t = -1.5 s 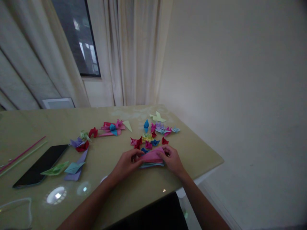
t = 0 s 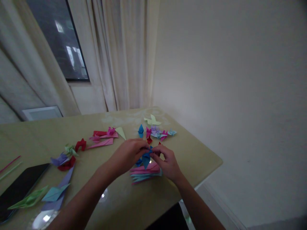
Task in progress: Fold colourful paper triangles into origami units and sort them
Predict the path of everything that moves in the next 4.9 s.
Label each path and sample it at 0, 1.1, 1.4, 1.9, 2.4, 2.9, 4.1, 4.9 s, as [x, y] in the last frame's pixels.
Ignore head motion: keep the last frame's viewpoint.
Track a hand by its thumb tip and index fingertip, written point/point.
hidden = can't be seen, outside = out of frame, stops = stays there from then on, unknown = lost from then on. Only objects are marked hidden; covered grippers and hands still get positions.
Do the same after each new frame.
blue origami flower: [146, 157] [166, 141] [167, 144] stops
light pink origami flower: [112, 132] [134, 137] [143, 139] [146, 139] [149, 145] [152, 140] [182, 140] [173, 134]
pink folded paper triangle: [103, 143] [103, 143] [103, 143] [103, 143] [103, 143] [103, 143] [109, 145] [148, 140]
left hand: [149, 152]/[151, 155] [125, 133]/[126, 127] [143, 145]/[146, 134] [138, 137]/[143, 127] [143, 148]/[150, 132] [147, 144]/[150, 143] [106, 151]/[101, 151] [140, 140]/[135, 147]
right hand: [150, 155]/[149, 153] [165, 143]/[163, 140] [146, 148]/[148, 136] [150, 138]/[149, 136] [151, 138]/[147, 140] [155, 138]/[152, 139] [182, 138]/[182, 141] [162, 139]/[161, 134]

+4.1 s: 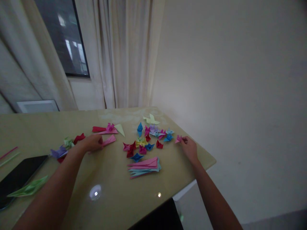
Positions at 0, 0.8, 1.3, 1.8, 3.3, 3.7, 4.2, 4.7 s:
light pink origami flower: [179, 139] [171, 133] stops
pink folded paper triangle: [109, 141] [148, 136] [143, 159] [146, 165] [148, 158] stops
red origami flower: [79, 139] [79, 139] hidden hidden [160, 149] stops
blue pointed origami piece: [137, 157] [137, 157] [137, 157] [137, 157] [133, 166] [129, 156] [133, 145] hidden
left hand: [105, 146]/[100, 146] [140, 136]/[135, 143] [92, 134]/[88, 137] unknown
right hand: [179, 137]/[179, 140] [161, 137]/[160, 132] [153, 161]/[146, 159] [156, 161]/[149, 158] [161, 151]/[161, 150] stops

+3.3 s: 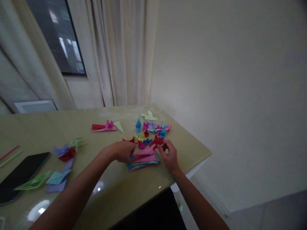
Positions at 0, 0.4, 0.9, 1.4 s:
blue pointed origami piece: [131, 158] [128, 149] [132, 139] hidden
left hand: [128, 162]/[130, 157] [123, 154]/[128, 148] [131, 143]/[134, 138] [136, 153]/[136, 154]

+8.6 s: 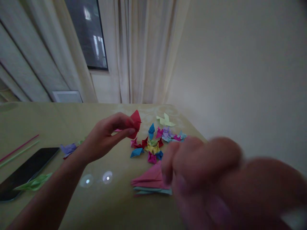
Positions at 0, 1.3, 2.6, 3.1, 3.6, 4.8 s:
red origami flower: [135, 123] [143, 134] [146, 134] stops
pale green folded paper triangle: hidden [131, 131] [138, 127] [157, 151] [161, 159] [166, 159]
left hand: [135, 131]/[134, 126] [120, 138]/[125, 135] [135, 128]/[132, 130] [151, 148]/[149, 145] [151, 161]/[152, 154] [152, 155]/[148, 160]
right hand: [158, 154]/[145, 166] [146, 127]/[143, 125] [142, 121]/[144, 128] [146, 118]/[146, 121] [146, 119]/[146, 121] [142, 122]/[144, 122]

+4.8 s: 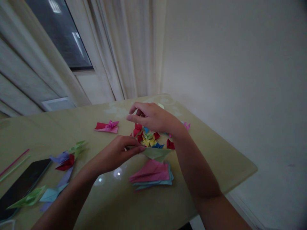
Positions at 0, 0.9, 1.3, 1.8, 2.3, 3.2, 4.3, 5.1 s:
pale green folded paper triangle: [156, 153] [156, 163] [156, 169] stops
pink folded paper triangle: [108, 130] [108, 130] [108, 130] [119, 134] [133, 129] [154, 162] stops
magenta origami flower: [113, 125] [113, 125] [113, 125] [113, 125] [113, 125] [114, 126] hidden [130, 127]
red folded paper triangle: [101, 126] [101, 126] [101, 126] [101, 126] [101, 126] [101, 126] [104, 125] [107, 126]
left hand: [144, 150]/[142, 156] [148, 168]/[146, 165] [125, 138]/[124, 141] [116, 136]/[115, 140] [127, 133]/[129, 134] [111, 128]/[112, 128] [107, 132]/[111, 124] [107, 129]/[106, 131]
right hand: [127, 117]/[130, 117] [128, 119]/[131, 116] [131, 119]/[134, 116] [130, 122]/[134, 118] [132, 121]/[130, 120] [133, 117]/[135, 113] [127, 129]/[127, 127] [129, 123]/[127, 122]

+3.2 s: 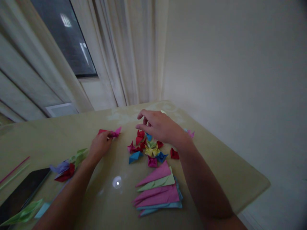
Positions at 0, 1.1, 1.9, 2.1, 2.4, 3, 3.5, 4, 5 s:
magenta origami flower: [116, 133] hidden [132, 134] [128, 132] [130, 135] stops
red folded paper triangle: [103, 132] [107, 133] [110, 134] [106, 130] [109, 134] [116, 131] [163, 173] [162, 191] [157, 224]
light blue origami piece: [42, 210] [42, 210] [42, 210] [42, 210] [42, 210] [42, 210] [42, 210] [42, 210] outside
left hand: [113, 136]/[115, 135] [109, 139]/[113, 131] [109, 137]/[108, 139] [108, 130]/[109, 132] [117, 127]/[117, 127] [124, 131]/[126, 130] [154, 168]/[155, 174] [161, 198]/[156, 183] [76, 222]/[84, 200]
right hand: [137, 126]/[138, 121] [130, 137]/[129, 134] [132, 131]/[130, 130] [129, 131]/[128, 131] [129, 124]/[125, 119] [129, 119]/[128, 113] [153, 95]/[150, 94] [158, 194]/[155, 176] [157, 225]/[151, 201]

